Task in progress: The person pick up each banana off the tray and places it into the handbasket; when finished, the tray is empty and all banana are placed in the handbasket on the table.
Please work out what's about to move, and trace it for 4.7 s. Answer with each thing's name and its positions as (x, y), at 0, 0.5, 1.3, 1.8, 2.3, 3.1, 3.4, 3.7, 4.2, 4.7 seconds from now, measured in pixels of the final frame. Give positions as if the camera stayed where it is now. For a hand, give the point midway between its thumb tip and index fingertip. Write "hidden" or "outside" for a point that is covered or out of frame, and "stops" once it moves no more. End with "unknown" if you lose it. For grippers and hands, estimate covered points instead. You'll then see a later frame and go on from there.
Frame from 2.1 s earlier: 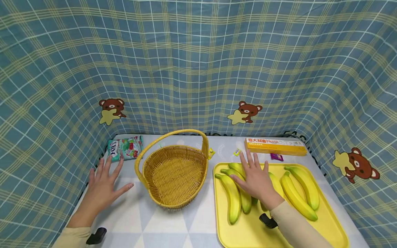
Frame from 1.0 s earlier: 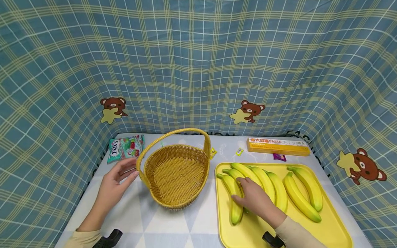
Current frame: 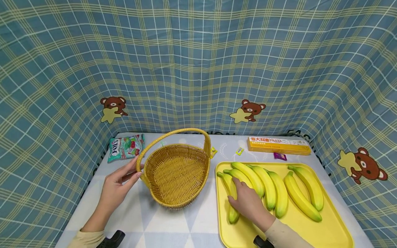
yellow banana: (233, 193) (236, 187) (198, 166) (175, 173) (171, 180) stops
right hand: (229, 188) (231, 181) (192, 161) (169, 168) (163, 176) (164, 175) (170, 172) (185, 170) (226, 176) (238, 183)

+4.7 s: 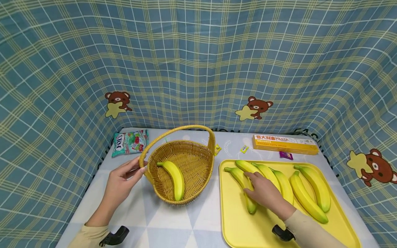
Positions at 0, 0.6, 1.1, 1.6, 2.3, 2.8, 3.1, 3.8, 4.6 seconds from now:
yellow banana: (246, 186) (246, 184) (233, 173) (198, 163) (186, 171) stops
yellow banana: (252, 169) (252, 169) (252, 169) (252, 169) (252, 169) (252, 169) (252, 169) (255, 176) (248, 178)
right hand: (243, 182) (241, 180) (227, 169) (194, 159) (180, 167) (183, 164) (190, 166) (251, 170) (244, 176)

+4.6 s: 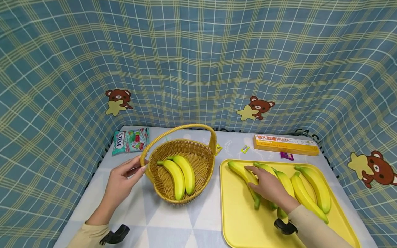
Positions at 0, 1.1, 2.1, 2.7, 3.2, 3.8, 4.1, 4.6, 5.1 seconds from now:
yellow banana: (250, 179) (195, 159) (195, 163) (197, 166) stops
yellow banana: (267, 169) (267, 169) (267, 169) (267, 169) (267, 169) (264, 188) (262, 187) (258, 182) (217, 172)
right hand: (245, 176) (189, 155) (190, 160) (212, 166) (264, 174) (258, 183) (256, 182) (251, 175) (211, 166)

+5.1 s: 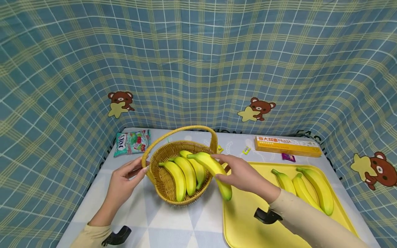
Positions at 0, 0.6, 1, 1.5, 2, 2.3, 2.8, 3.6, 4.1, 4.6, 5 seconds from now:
yellow banana: (216, 171) (179, 169) (173, 174) stops
yellow banana: (288, 185) (288, 185) (288, 185) (288, 185) (288, 185) (288, 185) (285, 188) (280, 192) (269, 186) (225, 172) (197, 166)
right hand: (211, 166) (174, 166) (168, 169) (168, 168) (181, 168) (205, 172) (260, 178) (277, 186) (265, 180) (219, 165) (191, 159)

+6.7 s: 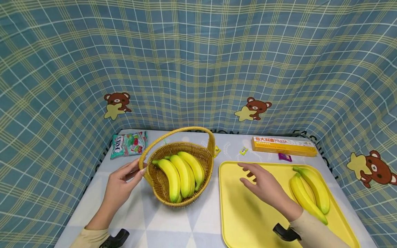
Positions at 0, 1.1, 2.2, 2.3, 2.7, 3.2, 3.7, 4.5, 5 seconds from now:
yellow banana: (304, 200) (295, 189) (230, 170) (217, 169) (178, 159) (181, 159) (184, 158) (187, 163) (187, 164)
right hand: (238, 173) (295, 192) (238, 174) (228, 173) (194, 161) (181, 155) (183, 154) (187, 161) (188, 161)

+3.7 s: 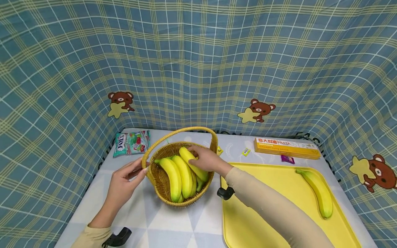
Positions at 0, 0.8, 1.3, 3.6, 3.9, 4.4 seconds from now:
yellow banana: (194, 163) (196, 168) (196, 169) (198, 174) stops
yellow banana: (322, 191) (322, 191) (322, 191) (317, 188) (299, 184) (258, 183)
right hand: (186, 155) (190, 162) (191, 163) (315, 186) (298, 180) (254, 178)

